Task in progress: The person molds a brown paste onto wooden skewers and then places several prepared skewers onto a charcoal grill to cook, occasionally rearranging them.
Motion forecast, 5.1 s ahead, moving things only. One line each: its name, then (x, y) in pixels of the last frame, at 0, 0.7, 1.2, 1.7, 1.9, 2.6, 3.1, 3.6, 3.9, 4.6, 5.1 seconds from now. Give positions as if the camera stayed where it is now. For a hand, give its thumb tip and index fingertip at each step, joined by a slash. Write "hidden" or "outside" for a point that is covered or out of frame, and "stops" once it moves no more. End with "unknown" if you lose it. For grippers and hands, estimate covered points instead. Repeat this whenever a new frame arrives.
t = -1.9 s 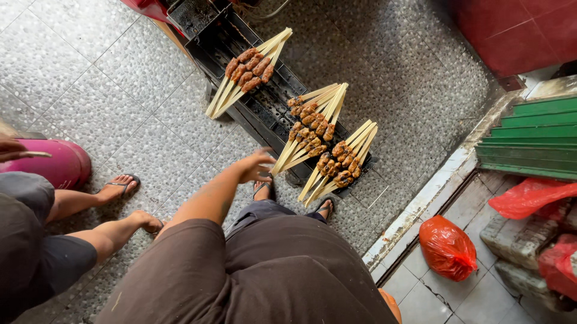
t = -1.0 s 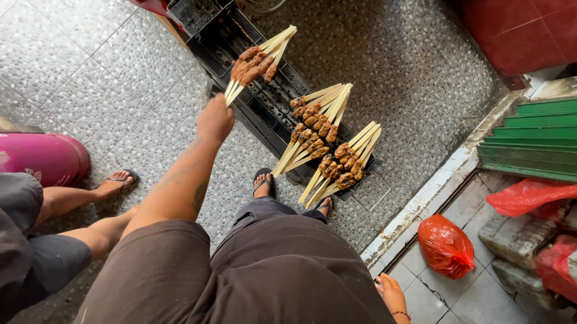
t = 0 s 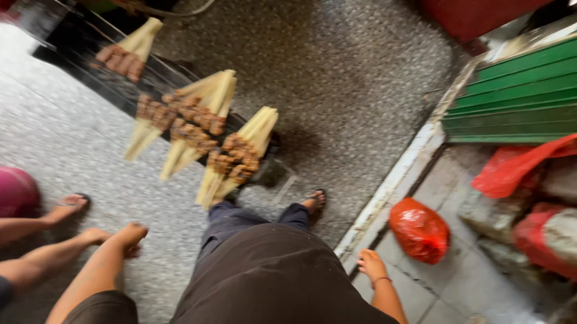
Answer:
left hand: (155, 233)/(149, 238) (341, 192)/(327, 194) (358, 95)/(349, 90) (355, 4)/(342, 8) (298, 46)/(296, 52) outside outside outside outside outside outside
right hand: (365, 257)/(361, 254) (476, 209)/(471, 205) unknown

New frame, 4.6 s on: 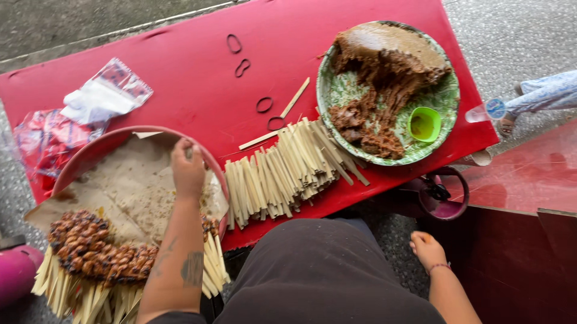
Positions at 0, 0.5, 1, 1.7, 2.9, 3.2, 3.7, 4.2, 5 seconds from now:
brown wrapping paper sheet: (137, 184) (150, 179) stops
flat bamboo skewer: hidden hidden hidden (283, 143) (415, 141) (424, 136) (423, 132) (383, 104) (319, 96)
left hand: (199, 153)/(189, 146) (285, 178)/(269, 167) (269, 174)/(259, 166) (293, 162)/(292, 154) (409, 152)/(407, 168) (413, 147)/(404, 164) (416, 144)/(410, 161) (380, 125)/(377, 127) (294, 166)/(274, 165)
right hand: (410, 239)/(409, 238) (388, 154)/(390, 153) (383, 152)/(386, 158) (407, 128)/(402, 134) (451, 91)/(443, 107) (476, 91)/(457, 113) (489, 88)/(456, 101) (416, 112)/(409, 116) (379, 151)/(378, 148)

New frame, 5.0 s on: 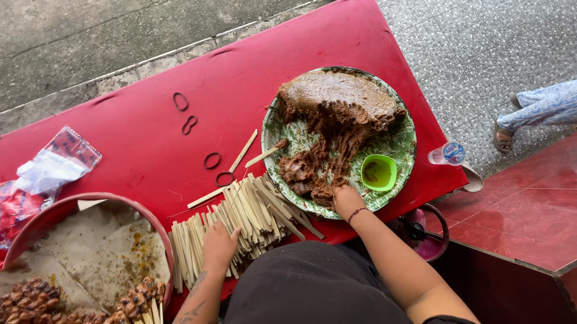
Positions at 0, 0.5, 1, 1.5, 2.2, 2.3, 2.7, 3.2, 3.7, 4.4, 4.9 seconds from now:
flat bamboo skewer: hidden hidden hidden hidden hidden hidden (214, 206) (322, 224) (329, 217) (319, 181) (270, 152)
left hand: (241, 230)/(222, 229) (235, 236)/(226, 227) (238, 234)/(227, 221) (237, 235)/(225, 222) (242, 229)/(233, 222) (242, 230)/(230, 223) (222, 219)/(221, 211) (321, 235)/(321, 258) (325, 226)/(327, 245) (312, 202)/(312, 207) (263, 160)/(265, 149)
right hand: (336, 204)/(337, 200) (344, 184)/(351, 191) (354, 181)/(358, 189) (363, 181)/(362, 193) (364, 187)/(357, 182) (364, 190)/(358, 182) (352, 190)/(349, 182) (361, 171)/(345, 205) (373, 174)/(350, 201) (349, 170)/(334, 176) (321, 193)/(325, 187)

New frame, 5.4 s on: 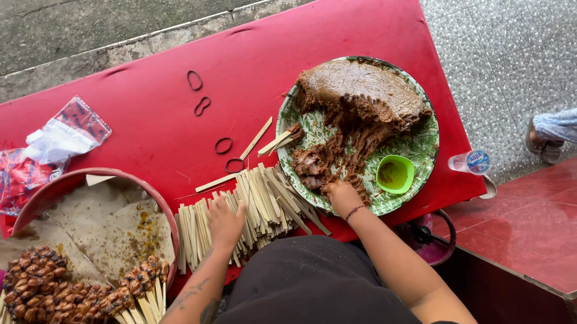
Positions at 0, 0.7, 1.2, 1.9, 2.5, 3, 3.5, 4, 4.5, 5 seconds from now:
flat bamboo skewer: hidden hidden hidden (239, 207) (332, 207) (342, 212) (345, 202) (345, 187) (288, 140) (288, 142)
left hand: (245, 208)/(229, 203) (245, 224)/(238, 209) (246, 225)/(243, 212) (251, 222)/(244, 209) (320, 233)/(329, 238) (337, 230)/(338, 245) (341, 215)/(338, 231) (338, 195)/(339, 204) (279, 148)/(277, 134) (249, 224)/(231, 219)
right hand: (329, 200)/(329, 197) (320, 196)/(327, 191) (351, 177)/(351, 186) (355, 182)/(354, 185) (349, 174)/(344, 175) (388, 175)/(361, 199) (394, 167)/(358, 170) (395, 161)/(355, 164) (368, 190)/(368, 188) (349, 204)/(352, 201)

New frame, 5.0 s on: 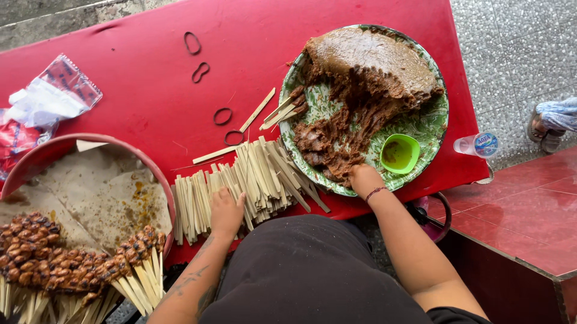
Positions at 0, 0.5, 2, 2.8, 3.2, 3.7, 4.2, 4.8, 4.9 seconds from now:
flat bamboo skewer: hidden (226, 186) (331, 179) (307, 140) (288, 123) (283, 123) stops
flat bamboo skewer: hidden hidden hidden hidden hidden hidden (213, 184) (276, 171) (315, 193)
left hand: (245, 200)/(227, 194) (241, 201)/(232, 191) (332, 193)/(333, 212) (304, 157)/(303, 152) (286, 131)/(289, 122) (241, 192)/(217, 183) (225, 190)/(225, 195) (275, 189)/(290, 183) (299, 206)/(314, 211)
right hand: (348, 183)/(351, 180) (365, 166)/(365, 171) (380, 139)/(362, 170) (339, 172)/(351, 165) (341, 174)/(349, 169) (347, 162)/(346, 164) (384, 151)/(379, 162) (352, 156)/(343, 153) (347, 153)/(335, 156)

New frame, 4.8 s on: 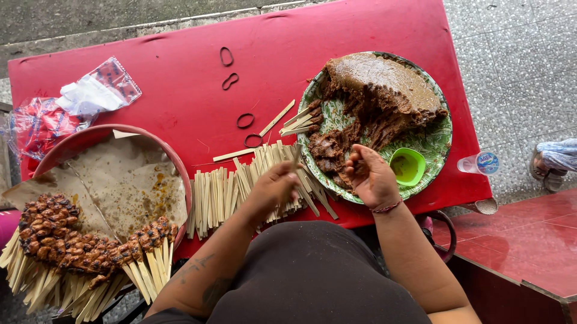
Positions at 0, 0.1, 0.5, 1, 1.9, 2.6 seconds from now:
flat bamboo skewer: (295, 162) (330, 183) (348, 185) (351, 172) (320, 133) (302, 129)
left hand: (293, 178)/(307, 174) (315, 192)/(328, 198) (344, 193)/(346, 213) (347, 185)/(348, 202) (316, 149)/(316, 150) (299, 133)/(290, 134)
right hand: (364, 154)/(357, 152) (360, 150)/(350, 152) (393, 138)/(371, 161) (407, 132)/(378, 153) (403, 148)/(382, 147) (398, 176)/(392, 175)

